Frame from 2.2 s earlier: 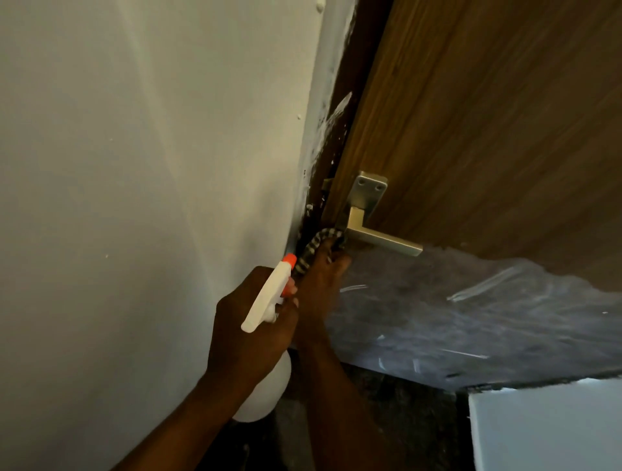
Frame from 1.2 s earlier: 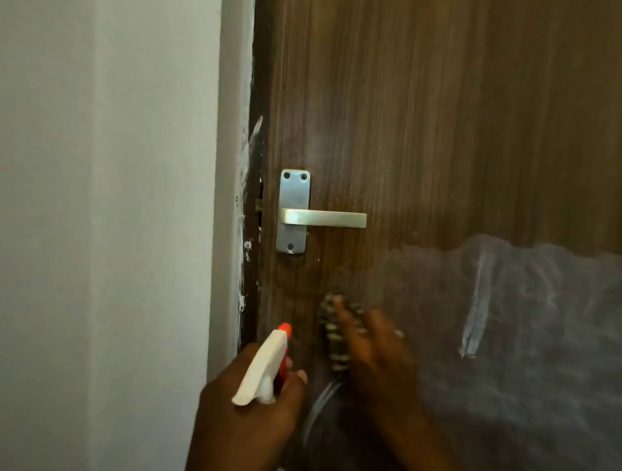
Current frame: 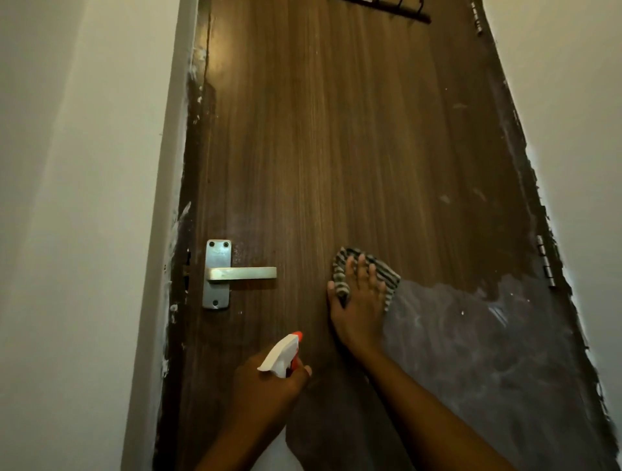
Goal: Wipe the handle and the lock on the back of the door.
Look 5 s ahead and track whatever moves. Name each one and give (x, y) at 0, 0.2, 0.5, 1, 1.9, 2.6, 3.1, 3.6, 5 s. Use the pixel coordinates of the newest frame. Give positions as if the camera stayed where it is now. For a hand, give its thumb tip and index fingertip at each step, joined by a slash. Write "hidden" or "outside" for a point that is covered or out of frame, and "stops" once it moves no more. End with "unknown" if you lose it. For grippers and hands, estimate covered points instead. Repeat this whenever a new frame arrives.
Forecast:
white spray bottle with orange nozzle: (279, 447) (308, 426) (353, 415) (416, 387) (500, 387) (530, 352) (532, 390) outside outside
dark striped cleaning cloth: (363, 277) (363, 342) (425, 303) (452, 277) (514, 285) (541, 339) (555, 323) (529, 386) (426, 358)
left hand: (305, 363)/(280, 338) (334, 339)/(307, 317) (378, 338)/(366, 324) (437, 329)/(414, 311) (520, 333)/(490, 309) (560, 297)/(510, 282) (561, 334)/(506, 319) (544, 412)/(496, 380) (426, 405)/(393, 378)
right hand: (335, 286)/(355, 259) (346, 367)/(348, 326) (396, 310)/(418, 284) (425, 291)/(438, 263) (492, 290)/(504, 271) (517, 335)/(525, 326) (534, 331)/(540, 309) (508, 402)/(508, 367) (405, 384)/(410, 344)

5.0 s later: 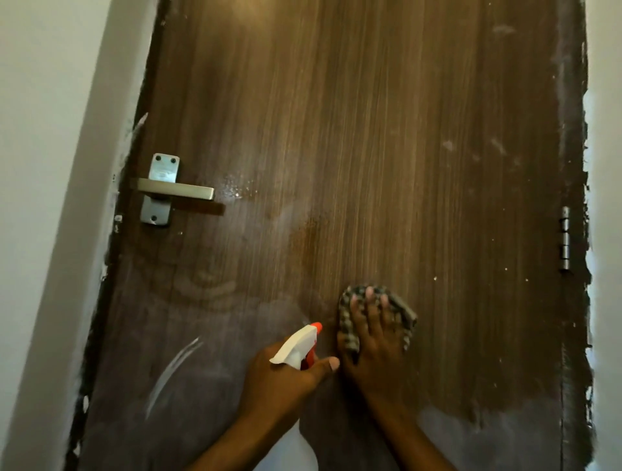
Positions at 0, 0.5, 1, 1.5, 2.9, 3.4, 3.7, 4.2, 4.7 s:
white spray bottle with orange nozzle: (291, 442) (223, 445) (155, 447) (79, 461) outside outside outside outside outside
dark striped cleaning cloth: (375, 317) (300, 319) (322, 291) (251, 307) (147, 404) (177, 398) (309, 396) (372, 402) (382, 385)
left hand: (336, 355)/(315, 323) (267, 355)/(246, 331) (201, 359)/(173, 341) (126, 350)/(101, 340) outside/(46, 441) outside/(92, 452) outside/(125, 452) outside/(206, 467) outside/(293, 469)
right hand: (345, 337)/(361, 299) (271, 342)/(280, 303) (286, 300)/(309, 269) (222, 333)/(229, 290) (112, 457)/(100, 410) (144, 433)/(143, 388) (276, 407)/(294, 370) (338, 409)/(364, 375) (347, 389)/(374, 357)

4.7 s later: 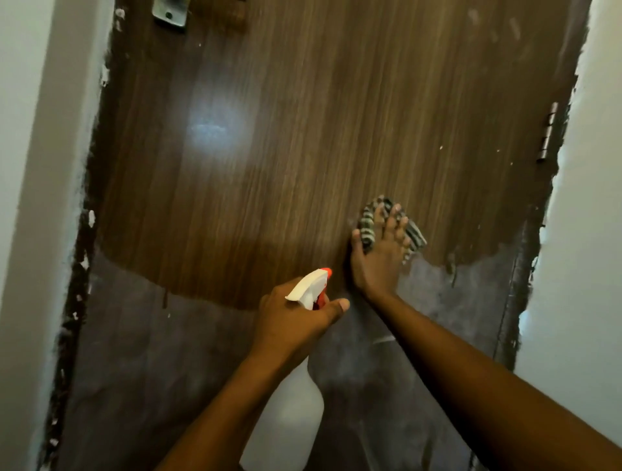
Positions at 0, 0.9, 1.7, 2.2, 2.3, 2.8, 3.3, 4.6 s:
white spray bottle with orange nozzle: (295, 381) (403, 371) (459, 344) (472, 355) (472, 354) (479, 378) (440, 443) (339, 440)
dark striped cleaning cloth: (389, 228) (469, 311) (530, 253) (530, 264) (532, 243) (507, 328) (505, 355) (397, 360)
left hand: (345, 294)/(323, 261) (436, 309)/(405, 285) (493, 298)/(454, 276) (491, 308)/(481, 293) (491, 308)/(482, 295) (515, 322)/(467, 297) (451, 377)/(423, 363) (369, 365)/(337, 335)
right hand: (357, 232)/(384, 207) (440, 315)/(465, 292) (508, 247)/(535, 239) (507, 262)/(535, 251) (511, 233)/(538, 225) (486, 320)/(497, 313) (480, 354)/(504, 339) (380, 378)/(379, 345)

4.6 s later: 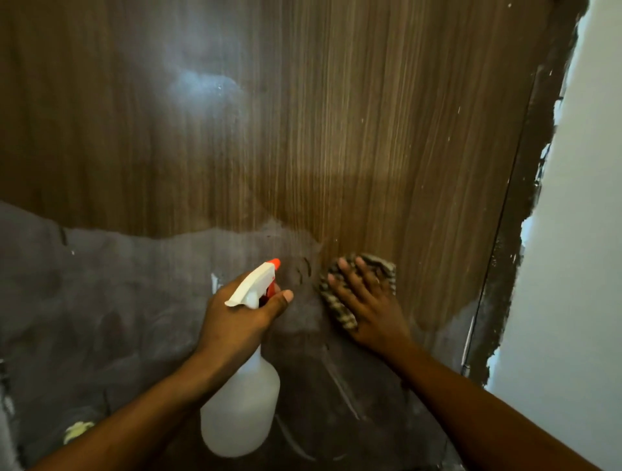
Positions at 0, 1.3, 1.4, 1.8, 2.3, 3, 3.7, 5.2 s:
white spray bottle with orange nozzle: (249, 369) (36, 389) (32, 383) outside outside outside outside (123, 447)
dark striped cleaning cloth: (357, 286) (257, 226) (212, 225) (207, 239) (109, 207) (27, 252) (102, 351) (268, 348)
left hand: (288, 289)/(259, 260) (94, 289)/(77, 268) (83, 285)/(68, 262) outside outside outside outside (164, 363)/(154, 336)
right hand: (338, 307)/(335, 272) (221, 243)/(237, 200) (180, 250)/(181, 204) (181, 262)/(181, 217) (86, 242)/(74, 186) (18, 304)/outside (91, 386)/(52, 346) (242, 357)/(256, 323)

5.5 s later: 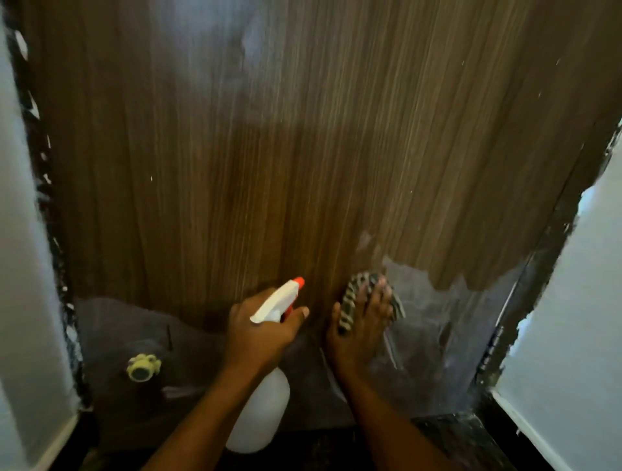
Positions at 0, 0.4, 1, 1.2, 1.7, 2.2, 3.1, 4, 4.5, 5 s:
white spray bottle with orange nozzle: (269, 381) (304, 375) (343, 367) (352, 373) (404, 398) (446, 399) (482, 390) (447, 439) (446, 435) (436, 442)
dark striped cleaning cloth: (370, 300) (407, 254) (382, 246) (380, 302) (471, 295) (488, 332) (516, 282) (461, 372) (471, 350) (465, 341)
left hand: (306, 306)/(290, 285) (337, 302)/(312, 280) (362, 305)/(352, 290) (376, 310)/(354, 287) (436, 332)/(410, 305) (474, 333)/(445, 314) (501, 325)/(488, 315) (470, 376)/(437, 350) (465, 378)/(440, 354) (446, 390)/(441, 377)
right hand: (340, 301)/(368, 279) (376, 248)/(411, 233) (348, 253)/(367, 223) (352, 313)/(367, 283) (455, 275)/(483, 283) (485, 311)/(500, 326) (496, 273)/(523, 272) (446, 356)/(439, 362) (453, 343)/(480, 349) (441, 329)/(474, 333)

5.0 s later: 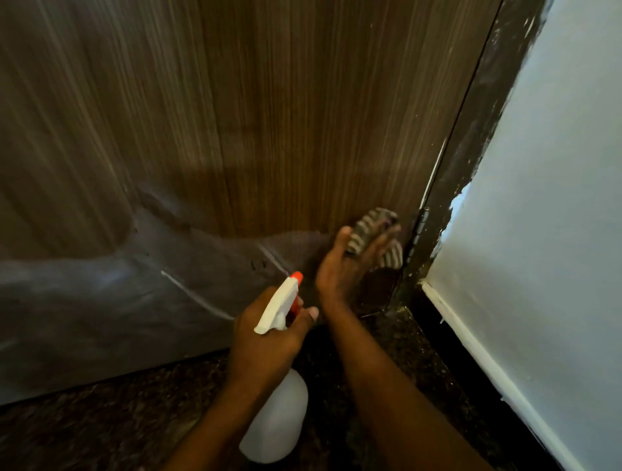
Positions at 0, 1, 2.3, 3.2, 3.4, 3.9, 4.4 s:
white spray bottle with orange nozzle: (287, 381) (154, 436) outside outside outside outside outside
dark striped cleaning cloth: (376, 238) (281, 235) (77, 290) outside outside outside (12, 365)
left hand: (320, 309)/(303, 296) (184, 338)/(168, 327) outside outside outside outside outside
right hand: (344, 227)/(390, 226) (234, 243)/(271, 212) (77, 326)/(10, 295) outside outside outside outside

